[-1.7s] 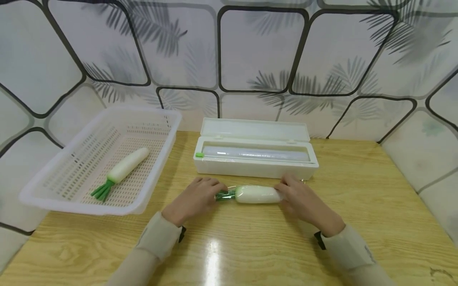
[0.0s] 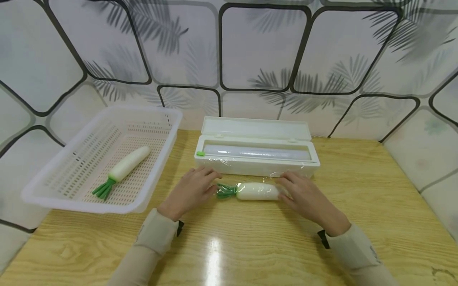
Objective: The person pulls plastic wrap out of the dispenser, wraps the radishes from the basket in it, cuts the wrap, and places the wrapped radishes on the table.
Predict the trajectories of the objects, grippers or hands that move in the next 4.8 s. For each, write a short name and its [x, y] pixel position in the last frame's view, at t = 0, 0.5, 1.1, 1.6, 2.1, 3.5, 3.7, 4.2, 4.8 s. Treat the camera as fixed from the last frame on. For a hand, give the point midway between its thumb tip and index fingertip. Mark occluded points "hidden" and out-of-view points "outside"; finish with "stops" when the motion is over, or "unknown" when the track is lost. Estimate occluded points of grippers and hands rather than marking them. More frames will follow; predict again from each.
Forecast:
left hand: [219, 182] [207, 163] [204, 155] stops
right hand: [276, 188] [279, 175] [264, 163] [237, 155] [204, 154] [208, 159] [225, 156] [279, 160] [311, 165]

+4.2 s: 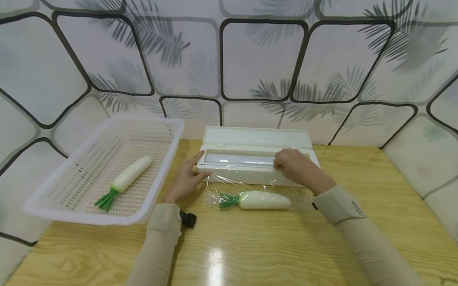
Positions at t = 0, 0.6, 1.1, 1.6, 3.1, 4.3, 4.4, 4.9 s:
left hand: [206, 162] [206, 162] [206, 163] [205, 161] [211, 165] [212, 171] [212, 172] [211, 176]
right hand: [280, 168] [312, 172] [310, 172] [304, 170] [305, 171] [309, 174] [310, 174] [311, 180]

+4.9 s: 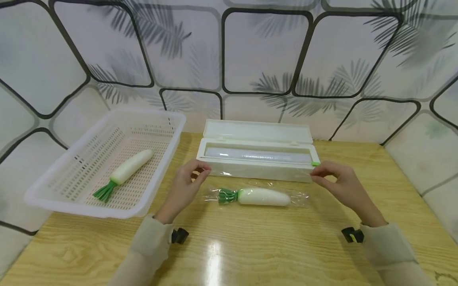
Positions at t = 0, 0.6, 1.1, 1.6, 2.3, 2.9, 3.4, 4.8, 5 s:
clear plastic wrap sheet: [258, 186] [259, 193] [259, 196] [258, 199] [258, 195] stops
left hand: [211, 171] [209, 187] [209, 204] [214, 204] [214, 187] [215, 192] [215, 192] [223, 189] [224, 193]
right hand: [311, 176] [314, 192] [309, 208] [299, 206] [300, 195] [293, 198] stops

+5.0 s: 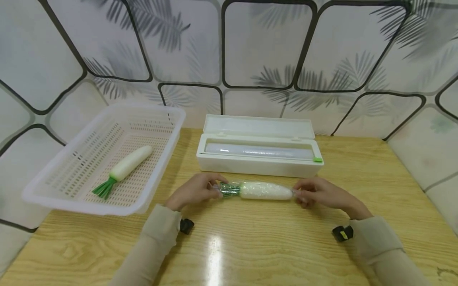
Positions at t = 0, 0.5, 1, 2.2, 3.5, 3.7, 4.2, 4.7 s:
white radish with green stalks: [258, 190] [258, 190] [259, 191] [259, 191] [258, 220] [261, 220] [259, 221] [260, 224]
clear plastic wrap sheet: [258, 190] [258, 190] [259, 191] [259, 191] [259, 223] stops
left hand: [225, 190] [234, 187] [241, 193] [220, 186] [250, 171] [252, 175] [244, 182] [228, 183]
right hand: [294, 194] [292, 197] [292, 197] [296, 196] [269, 268] [269, 257] [266, 206] [256, 208]

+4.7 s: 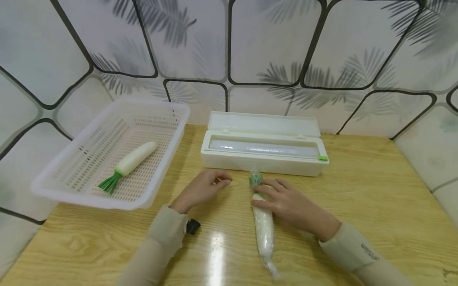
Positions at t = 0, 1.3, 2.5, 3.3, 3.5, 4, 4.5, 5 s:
white radish with green stalks: [263, 222] [328, 194] [375, 171] [381, 172] [385, 181] stops
clear plastic wrap sheet: [264, 225] [324, 194] [372, 168] [379, 171] [387, 183] stops
left hand: [232, 181] [274, 199] [293, 223] [284, 215] [277, 205] [252, 183] [233, 167] [222, 156]
right hand: [260, 206] [338, 194] [385, 179] [389, 183] [385, 168] [349, 161] [321, 160] [312, 161]

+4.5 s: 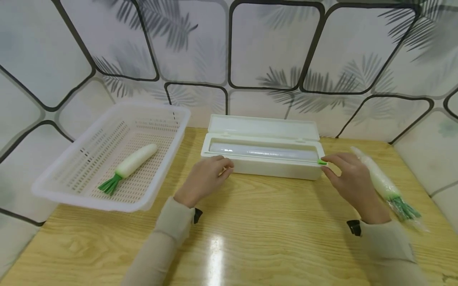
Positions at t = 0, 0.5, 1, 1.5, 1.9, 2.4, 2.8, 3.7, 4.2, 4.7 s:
clear plastic wrap sheet: hidden [267, 153] [265, 153] [265, 153] [266, 151] [266, 148] [266, 147] [268, 143] [270, 140] [271, 136]
left hand: [233, 170] [222, 159] [220, 154] [222, 153] [221, 151] [222, 143] [223, 144] [220, 134] [219, 127] [217, 119]
right hand: [320, 163] [311, 164] [309, 162] [309, 161] [310, 156] [310, 148] [308, 147] [318, 139] [325, 133] [334, 125]

